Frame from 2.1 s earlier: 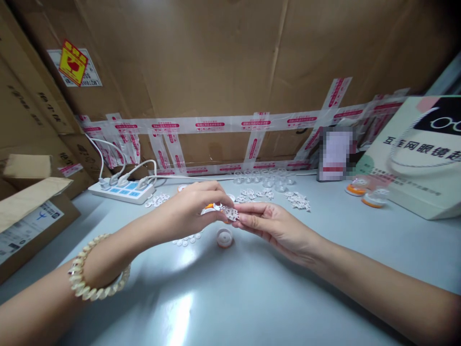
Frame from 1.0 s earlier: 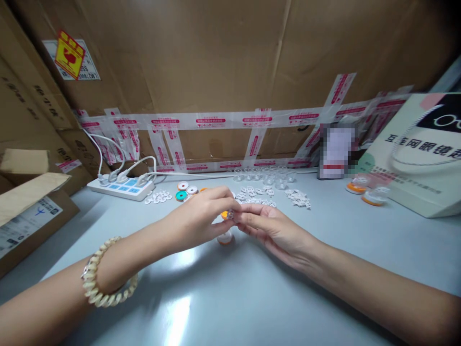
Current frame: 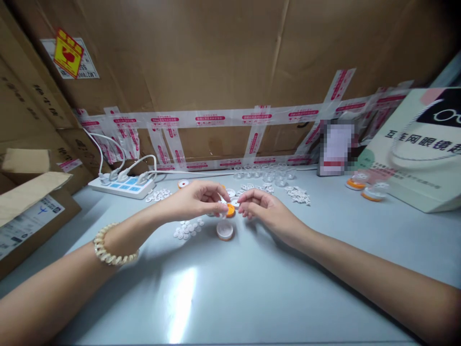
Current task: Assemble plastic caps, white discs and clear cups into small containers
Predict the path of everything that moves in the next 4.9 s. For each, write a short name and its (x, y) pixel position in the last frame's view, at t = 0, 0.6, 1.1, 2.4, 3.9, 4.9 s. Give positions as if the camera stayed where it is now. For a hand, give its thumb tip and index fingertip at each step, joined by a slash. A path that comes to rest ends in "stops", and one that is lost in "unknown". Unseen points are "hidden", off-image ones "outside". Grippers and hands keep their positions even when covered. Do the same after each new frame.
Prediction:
white and orange round cap: (225, 230) (227, 232) (226, 228) (227, 227) (226, 227) (237, 214)
white plastic basket insert: (223, 207) (225, 221) (225, 220) (227, 222) (226, 223) (233, 208)
clear plastic cup: hidden hidden hidden hidden (229, 160) (222, 190)
left hand: (231, 210)/(230, 207) (225, 224)/(224, 220) (228, 225)/(228, 222) (226, 226)/(226, 228) (237, 165)/(234, 161) (221, 193)/(218, 180)
right hand: (238, 206)/(238, 204) (225, 240)/(223, 225) (225, 234)/(224, 227) (225, 236)/(223, 227) (227, 236)/(226, 227) (231, 222)/(226, 209)

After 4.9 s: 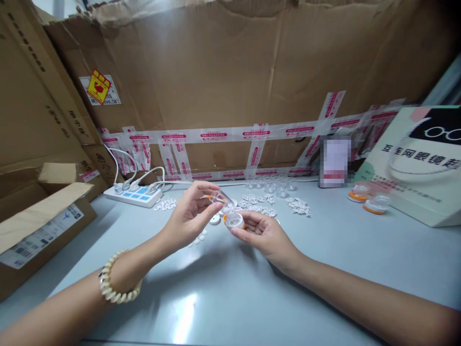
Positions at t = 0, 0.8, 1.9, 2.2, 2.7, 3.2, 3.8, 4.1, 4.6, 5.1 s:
white and orange round cap: (234, 222) (243, 215) (238, 224) (237, 225) (234, 224) (233, 224) (232, 233) (232, 234) (235, 219) (235, 227)
white plastic basket insert: (233, 217) (240, 207) (233, 216) (232, 216) (234, 213) (231, 214) (232, 220) (233, 219) (234, 210) (233, 214)
clear plastic cup: (223, 201) (234, 201) (229, 213) (229, 214) (233, 210) (230, 211) (232, 218) (233, 217) (234, 208) (233, 211)
left hand: (221, 204)/(219, 193) (241, 209)/(243, 192) (241, 221)/(231, 213) (238, 222)/(233, 214) (229, 201)/(237, 204) (236, 219)/(234, 213) (235, 221)/(246, 212) (235, 220)/(247, 209) (237, 227)/(240, 210) (236, 228)/(246, 218)
right hand: (231, 230)/(227, 218) (237, 225)/(243, 212) (231, 235)/(238, 225) (230, 237)/(240, 225) (237, 224)/(229, 217) (232, 229)/(223, 218) (238, 233)/(226, 225) (238, 233)/(226, 223) (236, 223)/(237, 208) (242, 225)/(234, 212)

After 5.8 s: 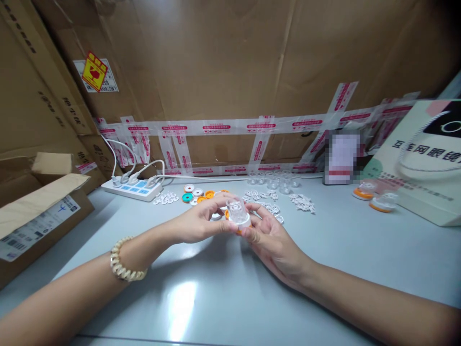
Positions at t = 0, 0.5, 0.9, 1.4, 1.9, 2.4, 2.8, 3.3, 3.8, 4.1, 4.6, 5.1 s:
white and orange round cap: (240, 222) (238, 215) (245, 213) (244, 212) (243, 213) (243, 215) (245, 223) (245, 222) (253, 219) stops
white plastic basket insert: (237, 210) (235, 205) (241, 203) (240, 202) (240, 202) (240, 201) (244, 208) stops
clear plastic cup: (236, 208) (234, 203) (241, 201) (239, 199) (240, 199) (240, 198) (244, 205) stops
left hand: (242, 227)/(250, 214) (245, 217)/(243, 211) (248, 215)/(249, 209) (251, 212)/(250, 207) (252, 212)/(249, 205) (246, 212)/(254, 204) (244, 220)/(258, 209) (245, 220)/(258, 210) (257, 218)/(252, 224) (262, 218)/(257, 221) (259, 217)/(257, 215) (256, 218)/(253, 218)
right hand: (241, 227)/(245, 211) (247, 211)/(233, 212) (254, 212)/(245, 213) (254, 211)/(247, 211) (251, 212)/(248, 211) (251, 212)/(237, 210) (252, 221)/(237, 221) (254, 223)/(236, 223) (264, 214)/(236, 231) (267, 207)/(240, 227) (258, 204)/(245, 228) (259, 200)/(248, 226)

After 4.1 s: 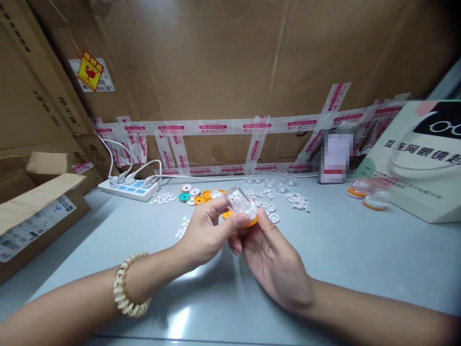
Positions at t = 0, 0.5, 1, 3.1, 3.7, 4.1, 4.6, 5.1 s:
white and orange round cap: (248, 215) (247, 216) (248, 217) hidden hidden (347, 194) stops
white plastic basket insert: (240, 202) (240, 203) (240, 205) hidden hidden (349, 188) stops
clear plastic cup: (238, 200) (238, 201) (238, 203) hidden hidden (349, 187) stops
left hand: (254, 215)/(251, 219) (252, 214)/(252, 213) (249, 216)/(247, 216) (163, 193)/(168, 195) (163, 196)/(166, 200) (224, 226)/(227, 231) (226, 212)/(229, 212) (195, 204)/(198, 204)
right hand: (260, 205)/(234, 225) (252, 202)/(238, 226) (252, 199)/(241, 224) (338, 186)/(342, 186) (322, 165)/(326, 164) (283, 174)/(282, 179) (257, 198)/(256, 204) (254, 203)/(251, 208)

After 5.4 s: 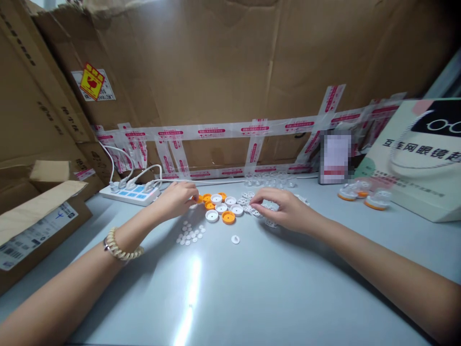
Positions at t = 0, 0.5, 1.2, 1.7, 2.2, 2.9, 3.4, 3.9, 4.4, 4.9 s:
orange round cap: (200, 200) (237, 236) (235, 238) stops
small white gear: hidden hidden hidden hidden hidden (181, 202) hidden hidden hidden (234, 236)
left hand: (196, 201)/(199, 204) (232, 237)/(235, 243) (211, 215)/(217, 216) (154, 216)/(162, 222) (152, 224)/(158, 225) (174, 210)/(177, 213) (228, 230)/(229, 233) (230, 234)/(229, 237) (227, 231)/(231, 231) (220, 250)/(236, 243)
right hand: (255, 205)/(252, 210) (244, 248)/(236, 228) (238, 247)/(232, 237) (237, 245)/(228, 232) (237, 244)/(229, 232) (237, 245)/(231, 236) (235, 246)/(230, 237) (236, 245)/(232, 237) (236, 247)/(229, 230) (241, 240)/(236, 235)

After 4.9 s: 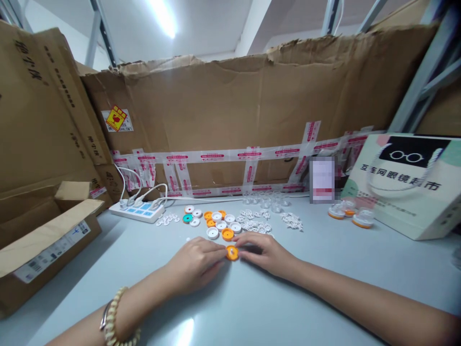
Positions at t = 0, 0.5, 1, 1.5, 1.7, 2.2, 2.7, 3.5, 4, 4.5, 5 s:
small white disc: hidden hidden hidden hidden hidden hidden hidden hidden (192, 240) (199, 234) (231, 250)
left hand: (220, 263)/(235, 257) (223, 264)/(239, 255) (222, 260)/(237, 251) (222, 262)/(238, 251) (222, 262)/(239, 251) (221, 263)/(238, 252) (223, 263)/(236, 255) (188, 240)/(193, 240) (186, 239)/(193, 242) (196, 234)/(201, 237) (228, 249)/(232, 254)
right hand: (239, 254)/(234, 249) (237, 254)/(232, 251) (236, 253)/(231, 253) (237, 253)/(231, 253) (237, 253)/(230, 253) (237, 254)/(230, 254) (237, 255)/(230, 258) (238, 256)/(233, 247) (235, 257)/(229, 246) (236, 259)/(229, 246) (235, 259)/(230, 251)

